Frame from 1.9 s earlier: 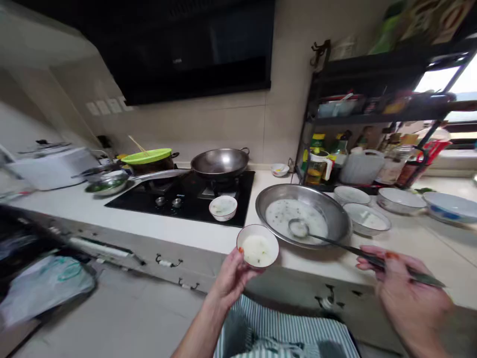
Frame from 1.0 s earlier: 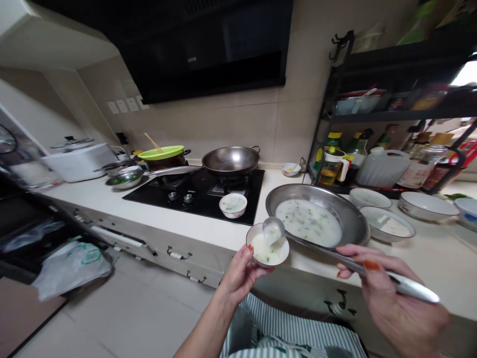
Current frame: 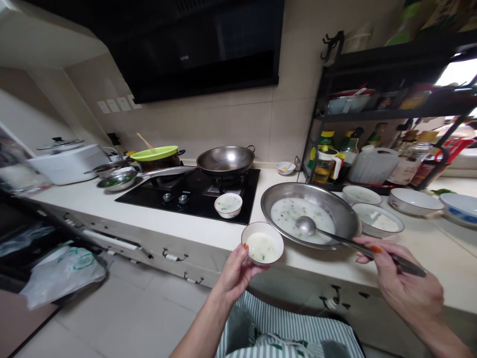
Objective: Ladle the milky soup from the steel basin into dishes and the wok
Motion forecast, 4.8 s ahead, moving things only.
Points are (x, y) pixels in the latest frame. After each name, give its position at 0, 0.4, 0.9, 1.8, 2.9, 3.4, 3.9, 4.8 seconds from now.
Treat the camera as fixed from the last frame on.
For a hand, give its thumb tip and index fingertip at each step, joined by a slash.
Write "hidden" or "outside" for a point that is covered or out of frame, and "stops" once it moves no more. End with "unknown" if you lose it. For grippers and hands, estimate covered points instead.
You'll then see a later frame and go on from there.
long-handled steel ladle: (352, 245) (355, 241) (356, 235) (356, 236) (357, 229) (326, 252) (338, 250) (339, 234)
right hand: (371, 247)/(364, 245) (382, 236)/(374, 240) (387, 230)/(379, 235) (384, 228)/(378, 235) (390, 220)/(380, 227) (344, 254)/(336, 252) (365, 253)/(358, 255) (361, 229)/(356, 233)

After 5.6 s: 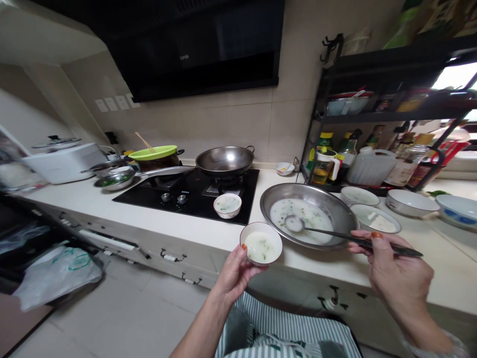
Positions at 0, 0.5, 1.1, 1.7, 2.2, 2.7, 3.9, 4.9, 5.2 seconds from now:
long-handled steel ladle: (345, 237) (346, 237) (347, 236) (339, 251) (330, 267) (330, 235) hidden (349, 239) (351, 235)

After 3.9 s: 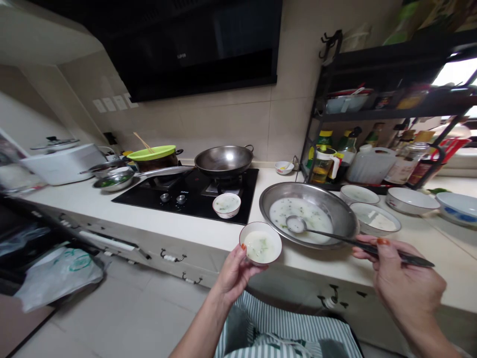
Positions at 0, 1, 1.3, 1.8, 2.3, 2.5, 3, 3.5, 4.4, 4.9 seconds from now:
long-handled steel ladle: hidden (349, 238) (351, 234) (328, 259) (337, 248) (338, 236) (333, 235) (342, 236) (347, 238) (347, 237)

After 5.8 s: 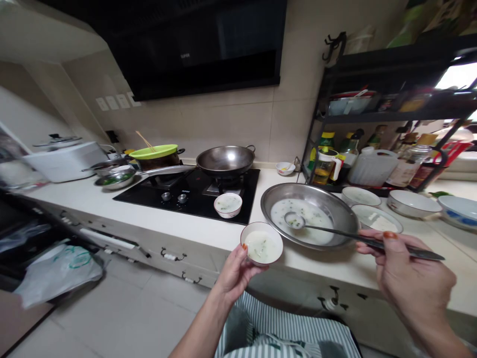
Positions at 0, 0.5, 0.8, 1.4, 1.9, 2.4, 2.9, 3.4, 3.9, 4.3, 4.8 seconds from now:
long-handled steel ladle: (353, 237) (337, 255) (330, 274) (345, 237) (339, 235) (346, 237) (351, 240) (351, 240) (351, 239) (352, 238) (339, 255)
right hand: (383, 231)/(377, 237) (361, 258)/(353, 259) (350, 291)/(334, 285) (367, 239)/(359, 238) (361, 233)/(355, 236) (374, 234)/(369, 240) (378, 236)/(371, 241) (381, 236)/(373, 242) (380, 235)/(372, 240) (383, 234)/(373, 240) (363, 256)/(356, 258)

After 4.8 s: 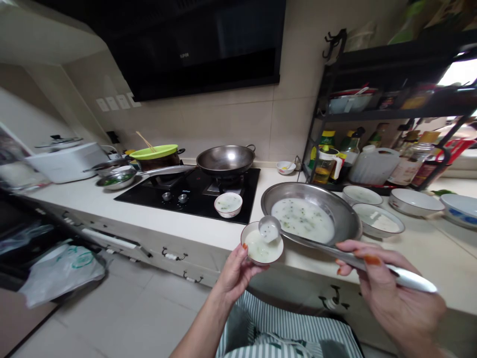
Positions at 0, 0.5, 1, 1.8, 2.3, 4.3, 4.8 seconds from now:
long-handled steel ladle: (340, 255) (337, 263) (330, 234) (352, 235) (351, 236) hidden (341, 254)
right hand: (364, 255)/(357, 258) (363, 276)/(354, 270) (346, 237)/(340, 237) (382, 231)/(376, 237) (381, 232)/(376, 238) unknown

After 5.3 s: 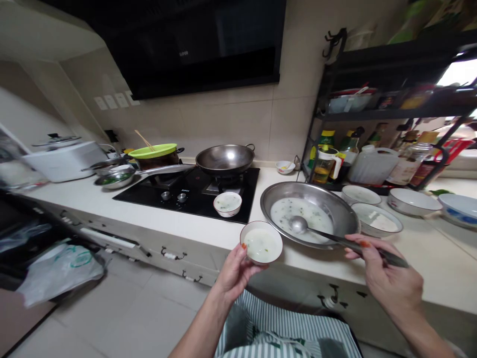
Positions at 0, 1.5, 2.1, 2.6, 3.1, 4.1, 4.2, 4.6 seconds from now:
long-handled steel ladle: (342, 242) (354, 238) (353, 237) (357, 233) (344, 234) (321, 235) (323, 235) (340, 237)
right hand: (363, 240)/(354, 238) (381, 232)/(374, 237) (382, 233)/(373, 237) (385, 228)/(381, 234) unknown

